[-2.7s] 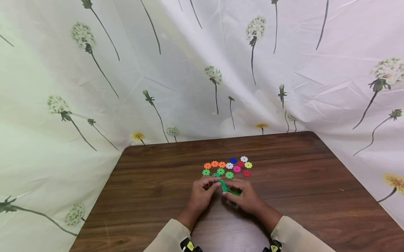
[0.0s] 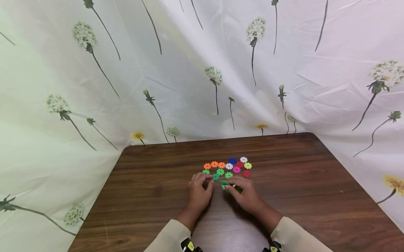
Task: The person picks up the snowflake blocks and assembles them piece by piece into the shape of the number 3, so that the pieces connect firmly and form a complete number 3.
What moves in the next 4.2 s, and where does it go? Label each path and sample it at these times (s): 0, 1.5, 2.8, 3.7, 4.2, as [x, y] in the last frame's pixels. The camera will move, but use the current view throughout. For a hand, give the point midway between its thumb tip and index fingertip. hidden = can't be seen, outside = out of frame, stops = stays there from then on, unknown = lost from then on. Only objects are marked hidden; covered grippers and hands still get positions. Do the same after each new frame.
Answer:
green snowflake block assembly: [227, 186] [228, 196] [215, 191] [214, 187] [214, 188]
right hand: [216, 185] [214, 187] [206, 175] [207, 173] [210, 169]

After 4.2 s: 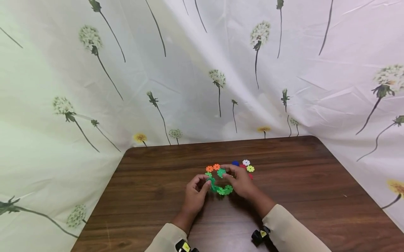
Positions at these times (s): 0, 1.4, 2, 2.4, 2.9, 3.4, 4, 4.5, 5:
right hand: [213, 171] [206, 175] [207, 177] [207, 175] [218, 169] [217, 180] [217, 187] stops

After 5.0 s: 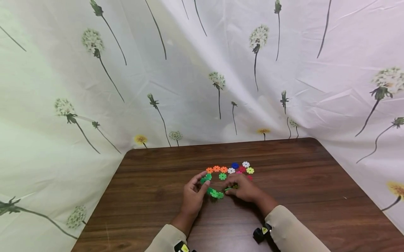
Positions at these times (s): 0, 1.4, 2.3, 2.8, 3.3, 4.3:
light green snowflake block: [227, 190] [220, 174] [217, 177] [216, 178] [214, 179] [211, 177]
left hand: [200, 176] [206, 180] [207, 181] [207, 181] [206, 179] [202, 176]
right hand: [215, 190] [213, 177] [210, 180] [210, 182] [210, 180] [220, 178]

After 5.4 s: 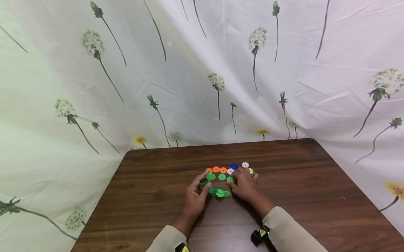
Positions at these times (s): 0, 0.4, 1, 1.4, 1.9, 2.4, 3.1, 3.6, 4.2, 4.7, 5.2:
light green snowflake block: [230, 179] [230, 179] [229, 176] [224, 172] [220, 173] [219, 173] [219, 175] [219, 176] [219, 177] [214, 174] [212, 175]
right hand: [221, 181] [221, 180] [218, 175] [215, 172] [211, 172] [210, 173] [210, 174] [209, 175] [209, 176] [210, 172] [212, 172]

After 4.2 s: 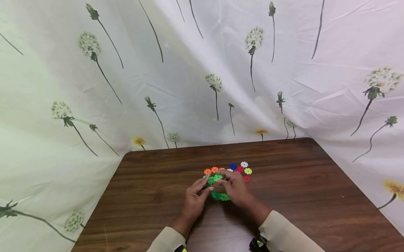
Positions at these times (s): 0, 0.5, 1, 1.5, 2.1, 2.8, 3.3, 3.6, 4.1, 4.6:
green snowflake block assembly: [215, 193] [210, 191] [207, 191] [205, 190] [203, 189] stops
light green snowflake block: [218, 178] [213, 175] [211, 175] [209, 174] [208, 175] [206, 176] stops
left hand: [203, 180] [199, 177] stops
right hand: [207, 177] [209, 172] [211, 173] [213, 176] [211, 180] [212, 183] [212, 183] [213, 183] [211, 180] [210, 181]

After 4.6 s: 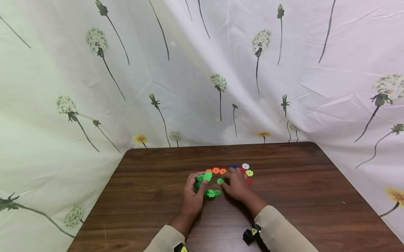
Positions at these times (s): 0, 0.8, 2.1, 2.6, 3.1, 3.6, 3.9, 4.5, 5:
light green snowflake block: [220, 181] [221, 181] [222, 173] [219, 172] [217, 172] stops

